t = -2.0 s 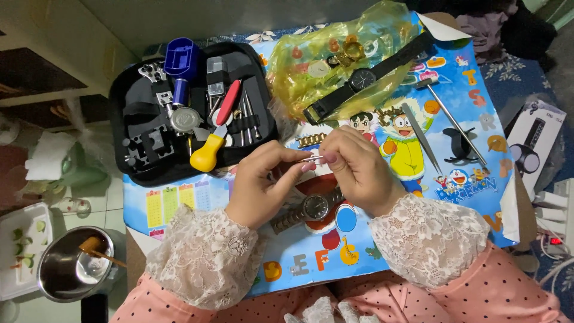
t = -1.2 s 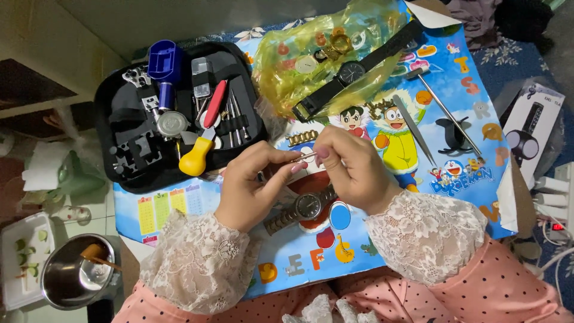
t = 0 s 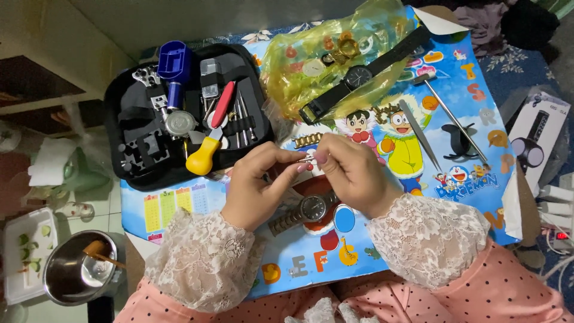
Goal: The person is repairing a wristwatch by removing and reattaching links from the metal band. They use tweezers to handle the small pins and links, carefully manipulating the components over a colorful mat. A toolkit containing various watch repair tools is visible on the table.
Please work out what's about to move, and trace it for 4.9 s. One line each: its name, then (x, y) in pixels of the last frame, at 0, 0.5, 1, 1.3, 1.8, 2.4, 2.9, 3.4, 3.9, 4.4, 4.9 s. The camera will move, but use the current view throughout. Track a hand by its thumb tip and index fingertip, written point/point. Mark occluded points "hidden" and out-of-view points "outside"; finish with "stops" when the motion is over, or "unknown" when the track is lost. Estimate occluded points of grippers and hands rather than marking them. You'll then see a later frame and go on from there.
left hand: (304, 163)/(305, 154) (302, 164)/(303, 154) (303, 163)/(303, 152) (301, 159)/(301, 146) (297, 162)/(288, 124) (299, 164)/(291, 142) (291, 158)/(304, 153) (305, 166)/(311, 161) (297, 158)/(298, 150) (301, 164)/(309, 153) (306, 171)/(306, 154)
right hand: (320, 148)/(321, 168) (317, 153)/(314, 168) (319, 153)/(314, 168) (309, 152)/(302, 159) (322, 146)/(304, 141) (326, 159)/(318, 152) (321, 164)/(314, 160) (314, 154)/(304, 157) (312, 156)/(307, 150) (315, 150)/(306, 147) (321, 149)/(319, 172)

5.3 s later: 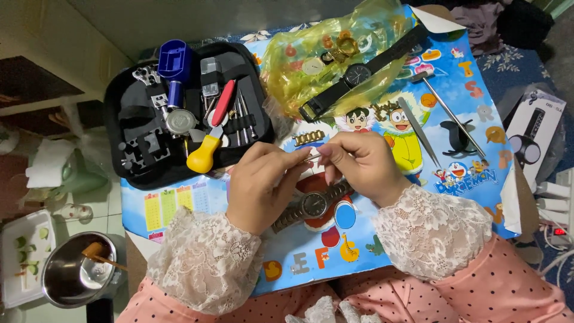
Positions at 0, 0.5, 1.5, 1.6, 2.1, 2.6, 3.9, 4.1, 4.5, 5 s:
thin metal pin tool: (315, 157) (312, 156) (321, 146) (319, 146) (317, 150) (317, 149) (315, 156) (309, 156) (311, 156) (323, 143)
left hand: (301, 162)/(309, 149) (304, 165)/(306, 150) (302, 159)/(298, 147) (302, 159)/(297, 146) (306, 160)/(303, 148) (304, 159)/(301, 146) (307, 164)/(304, 153) stops
right hand: (322, 141)/(320, 167) (319, 143)/(316, 158) (323, 139)/(313, 137) (331, 138)/(318, 136) (331, 139)/(319, 141) (327, 146)/(313, 137) (321, 144)/(331, 167) (318, 148)/(318, 156) (315, 146)/(322, 163) (329, 134)/(327, 148)

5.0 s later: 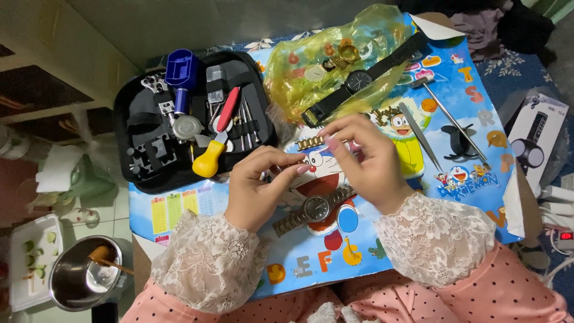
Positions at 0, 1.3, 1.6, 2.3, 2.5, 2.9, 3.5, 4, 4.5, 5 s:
thin metal pin tool: (324, 148) (378, 111) (371, 109) (353, 105) (365, 108) (379, 89) (383, 89) (373, 94) (358, 157) (363, 167)
small gold watch link: hidden hidden hidden hidden hidden hidden hidden (333, 125) (326, 154) (322, 160)
left hand: (308, 167)/(304, 155) (306, 166)/(314, 143) (307, 167)/(313, 147) (314, 165)/(316, 141) (322, 158)/(316, 135) (324, 143)/(314, 136) (334, 138)/(328, 131) (335, 130)/(323, 126) (321, 157)/(322, 140) (317, 160)/(326, 150)
right hand: (329, 139)/(328, 152) (383, 108)/(375, 101) (394, 106)/(388, 96) (363, 110)/(357, 99) (371, 102)/(367, 100) (393, 88)/(387, 83) (393, 91)/(384, 79) (383, 93)/(377, 88) (387, 153)/(375, 145) (390, 166)/(382, 152)

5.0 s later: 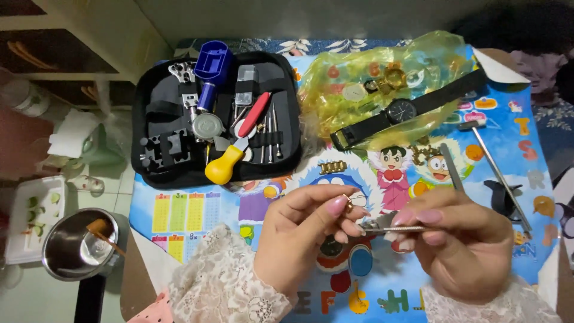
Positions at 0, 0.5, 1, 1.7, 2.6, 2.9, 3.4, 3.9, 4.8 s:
thin metal pin tool: (396, 229) (375, 229) (367, 211) (360, 194) (370, 186) (370, 190) (365, 190) (361, 195) (363, 191)
small gold watch link: (347, 203) (347, 210) (342, 201) (340, 195) (335, 187) (328, 175) (335, 188) (342, 195) (344, 194)
left hand: (343, 203)/(354, 192) (340, 206)/(354, 196) (340, 203)/(347, 192) (347, 199)/(342, 195) (348, 194)/(346, 183) (326, 174)/(339, 172) (331, 181)/(347, 185) (343, 193)/(356, 193) (352, 197)/(352, 191)
right hand: (430, 236)/(425, 218) (395, 250)/(397, 235) (383, 228)/(385, 211) (372, 199)/(374, 190) (391, 182)/(381, 192) (389, 186)/(381, 193) (384, 187)/(378, 196) (378, 188)/(373, 209) (384, 180)/(377, 202)

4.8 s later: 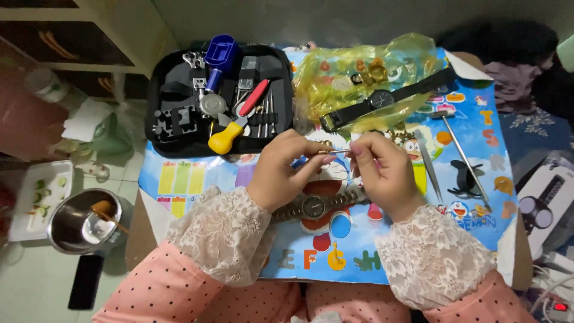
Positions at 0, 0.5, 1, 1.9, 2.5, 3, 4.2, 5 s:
small gold watch link: (324, 153) (325, 154) (319, 148) (325, 151) (327, 158) (328, 164) hidden hidden
left hand: (330, 155)/(330, 149) (332, 159)/(332, 152) (328, 154)/(327, 145) (328, 158)/(326, 150) (336, 170)/(335, 165) (334, 166)/(334, 167) (409, 146)/(409, 145) (403, 130)/(404, 126)
right hand: (356, 141)/(352, 163) (358, 141)/(349, 152) (345, 153)/(336, 173) (330, 166)/(327, 180) (333, 171)/(325, 156) (360, 155)/(350, 177) (491, 100)/(462, 124) (487, 104)/(462, 123)

